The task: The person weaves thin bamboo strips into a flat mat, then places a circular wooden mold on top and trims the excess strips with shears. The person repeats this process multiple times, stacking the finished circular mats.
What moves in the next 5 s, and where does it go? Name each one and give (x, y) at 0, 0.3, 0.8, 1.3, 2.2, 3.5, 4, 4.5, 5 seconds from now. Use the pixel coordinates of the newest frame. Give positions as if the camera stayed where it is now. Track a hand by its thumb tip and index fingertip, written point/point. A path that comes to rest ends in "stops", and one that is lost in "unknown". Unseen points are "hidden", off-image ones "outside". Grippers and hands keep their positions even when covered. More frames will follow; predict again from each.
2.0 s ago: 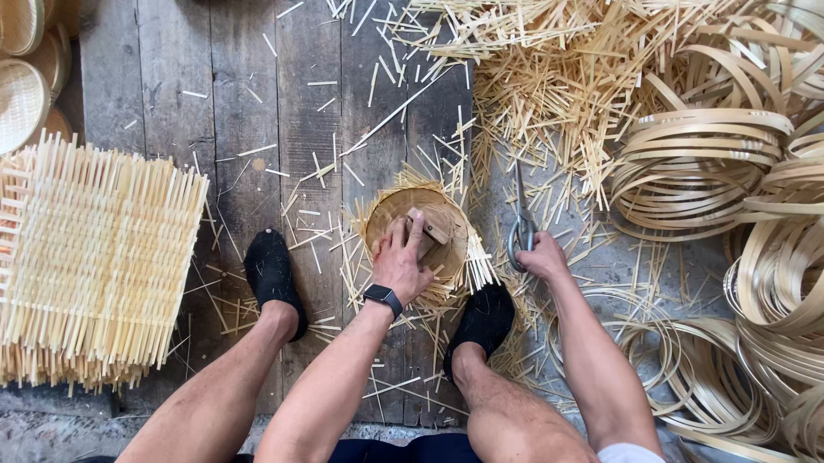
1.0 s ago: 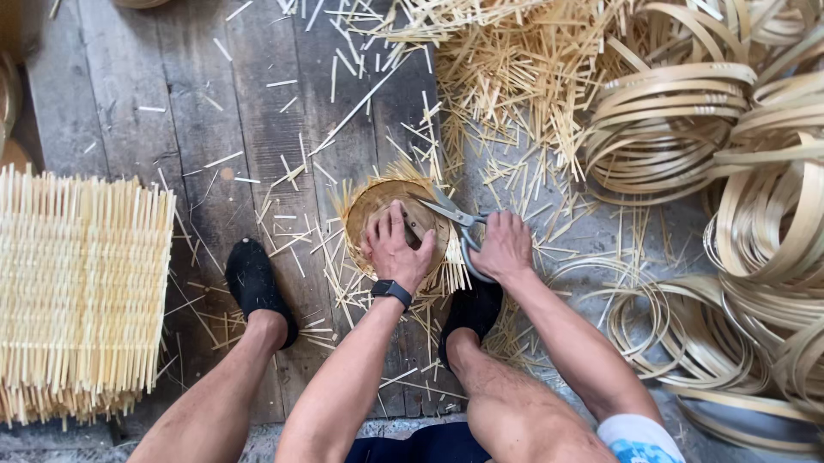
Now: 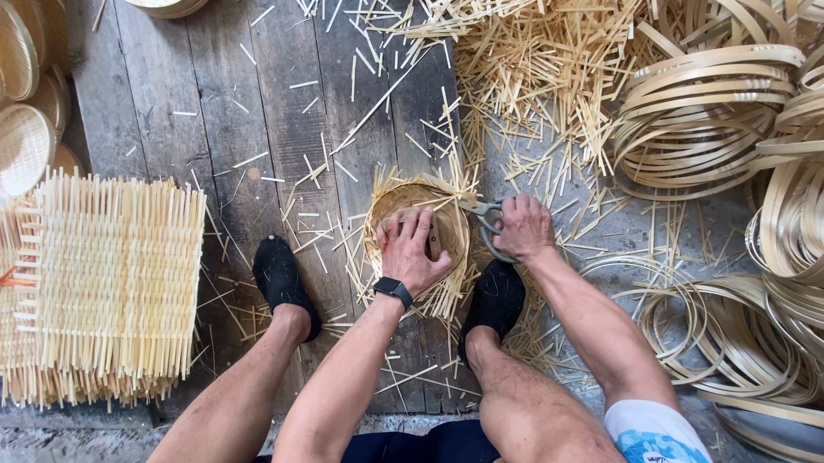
left hand: (443, 254)/(425, 205) (444, 250)/(389, 207) (435, 262)/(402, 201) (441, 239)/(384, 199) (446, 249)/(396, 207) (423, 274)/(420, 217) (439, 255)/(407, 213) (433, 269)/(422, 220) (437, 263)/(411, 211)
right hand: (497, 217)/(511, 214) (502, 219)/(519, 211) (499, 226)/(520, 207) (506, 228)/(515, 208) (493, 235)/(520, 221) (497, 215)/(515, 208) (495, 220)/(515, 210) (497, 221)/(517, 214) (507, 203)/(520, 211)

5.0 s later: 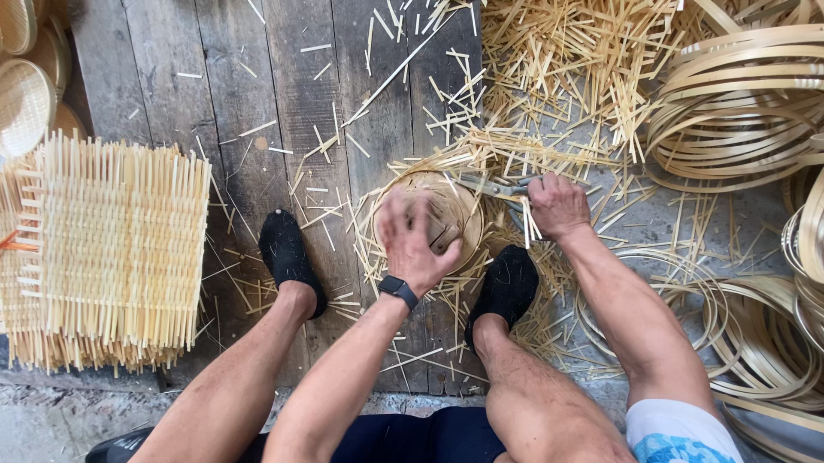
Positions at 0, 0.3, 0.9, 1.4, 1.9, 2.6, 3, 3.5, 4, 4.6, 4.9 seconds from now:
large metal shears: (509, 190) (490, 187) (493, 192) (491, 188) (568, 169) stops
round wooden mold: (431, 220) (428, 219) (427, 228) (424, 224) (427, 233) (441, 239) (439, 236) (439, 223) (429, 206) (451, 210) (483, 212)
round woven bamboo tray: (430, 220) (427, 218) (425, 228) (423, 222) (431, 229) (446, 234) (442, 234) (440, 222) (425, 206) (426, 199) (388, 199)
left hand: (456, 245)/(431, 190) (459, 236)/(436, 195) (448, 266)/(451, 233) (432, 262)/(443, 224) (414, 180)/(409, 173) (400, 198)/(392, 194) (392, 222)/(385, 221) (416, 264)/(418, 258) (393, 241)/(392, 222) (406, 191)/(412, 177) (329, 188)/(349, 195)
right hand: (531, 184)/(544, 194) (519, 183)/(524, 184) (526, 198)/(539, 201) (516, 194)/(520, 188) (517, 202)/(538, 184) (489, 231)/(499, 223) (488, 230)/(491, 230) (478, 244)/(478, 245) (476, 230)/(500, 200) (449, 232)/(480, 194) (512, 234)/(505, 191)

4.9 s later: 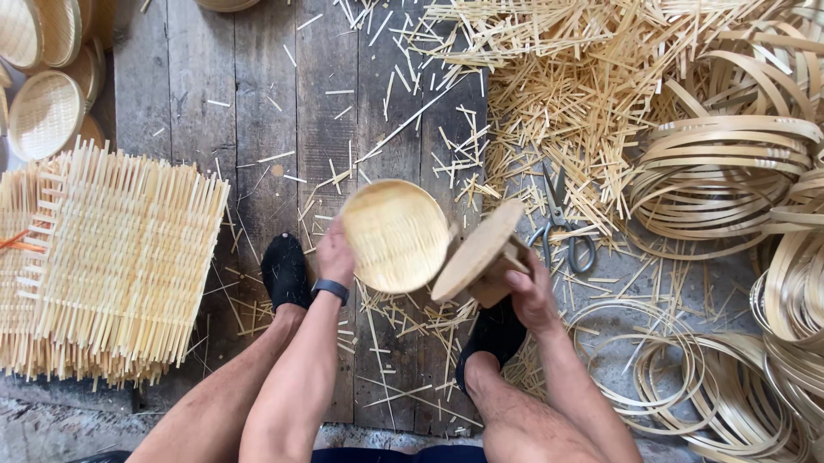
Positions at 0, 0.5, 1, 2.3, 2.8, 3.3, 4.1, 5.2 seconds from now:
round wooden mold: (483, 255) (517, 262) (477, 262) (407, 234) hidden hidden hidden hidden
round woven bamboo tray: (394, 235) (376, 112) outside hidden hidden hidden hidden hidden
woven bamboo mat: (131, 251) (131, 251) (131, 251) (94, 157) (412, 235) (416, 233) (416, 215) (415, 243)
bamboo hoop: hidden hidden hidden hidden hidden hidden (628, 345) (483, 219)
left hand: (334, 220)/(351, 228) (353, 152)/(357, 157) (448, 227)/(448, 251) (184, 235)/(161, 201) (411, 286)/(396, 251) (394, 271)/(397, 233) (411, 293)/(429, 252) (374, 223)/(398, 217)
right hand: (510, 277)/(503, 238) (547, 287)/(542, 251) (516, 279)/(499, 242) (494, 245)/(473, 242) (473, 245)/(474, 237) (474, 244)/(477, 236) (577, 364)/(581, 361) (589, 230)/(561, 231)

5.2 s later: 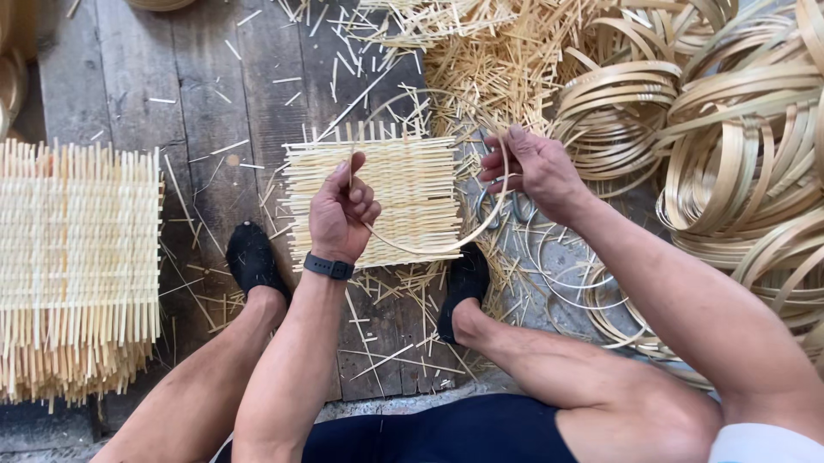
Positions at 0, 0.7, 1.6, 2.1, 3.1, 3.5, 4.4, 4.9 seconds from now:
woven bamboo mat: (380, 199) (380, 199) (380, 199) (380, 199) (380, 199) (380, 199) (364, 187) (374, 177)
bamboo hoop: (429, 171) (407, 178) (408, 220) (382, 196) (373, 200) (375, 202) (376, 206) (385, 209)
left hand: (341, 163)/(361, 158) (314, 172)/(328, 200) (326, 188)/(332, 215) (300, 188)/(317, 195) (323, 215)/(314, 209) (326, 217)/(315, 211) (334, 158)/(329, 155) (363, 144)/(363, 146)
right hand: (512, 128)/(492, 145) (493, 142)/(482, 179) (461, 155)/(460, 185) (440, 181)/(440, 183) (423, 185)/(424, 179) (423, 189)/(425, 183) (384, 211)/(394, 172) (359, 245)/(355, 207)

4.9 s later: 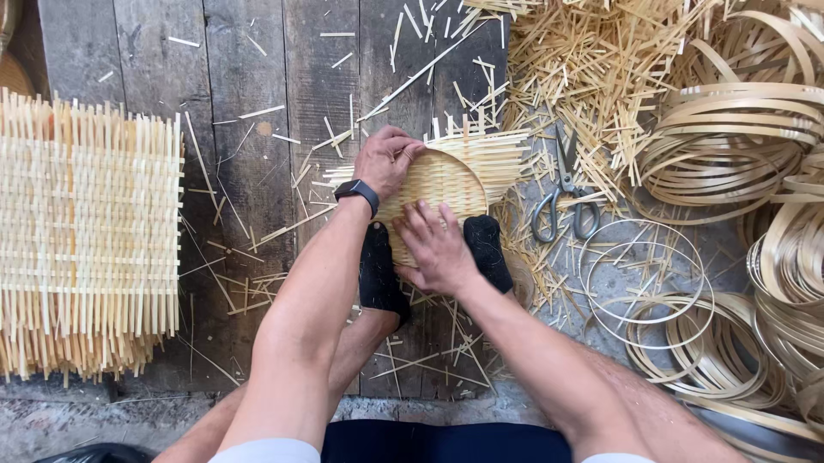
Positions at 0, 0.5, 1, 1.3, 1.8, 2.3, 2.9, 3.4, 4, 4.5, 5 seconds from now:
large metal shears: (565, 188) (565, 188) (565, 188) (565, 188) (565, 188) (565, 188) (565, 188) (565, 188) (565, 188) (551, 204) (533, 257)
round wooden mold: hidden hidden hidden hidden hidden hidden (436, 245) (439, 237) (469, 230) (453, 222) (450, 217)
woven bamboo mat: (431, 199) (424, 203) (426, 203) (423, 205) (417, 208) (434, 225) (439, 251) (447, 246) (473, 230) (456, 223) (454, 219)
bamboo hoop: (429, 206) (423, 204) (424, 204) (420, 208) (415, 208) (431, 220) (434, 249) (445, 245) (470, 227) (450, 222) (449, 217)
left hand: (419, 141)/(419, 140) (419, 140)/(412, 144) (423, 136)/(411, 147) (420, 141)/(402, 140) (371, 172)/(370, 179) (424, 180)/(408, 149) (413, 306)/(428, 287) (375, 229)/(375, 223) (451, 226)/(431, 202) (450, 244)/(434, 190) (474, 236)/(423, 193)
right hand: (399, 264)/(400, 221) (441, 143)/(439, 143) (461, 138)/(453, 166) (449, 120)/(440, 138) (380, 150)/(402, 148) (579, 153)/(587, 174) (517, 268)/(518, 244) (408, 266)/(434, 199) (475, 218)/(504, 175) (548, 234)/(566, 221) (519, 255)/(517, 257)

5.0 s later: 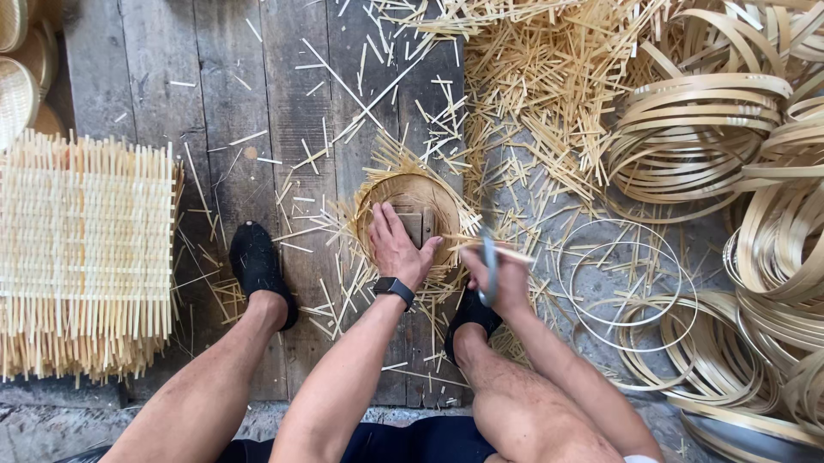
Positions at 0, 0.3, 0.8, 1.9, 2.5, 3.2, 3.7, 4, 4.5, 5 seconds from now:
large metal shears: (488, 255) (502, 231) (491, 219) (488, 213) (480, 207) (476, 202) (475, 207) (484, 205) stops
left hand: (438, 240)/(384, 203) (433, 251)/(395, 201) (437, 254)/(400, 202) (437, 255)/(390, 202) (419, 270)/(418, 201) (444, 246)/(414, 209) (435, 263)/(428, 216) (433, 253)/(382, 204) (427, 270)/(414, 204) (436, 260)/(397, 199)
right hand: (468, 252)/(470, 255) (479, 249)/(487, 256) (509, 236)/(521, 229) (505, 222)/(518, 212) (493, 219)/(510, 205) (497, 218)/(509, 203) (508, 212)/(510, 208) (495, 225)/(520, 206) (501, 220)/(513, 209) (496, 216)/(511, 206)

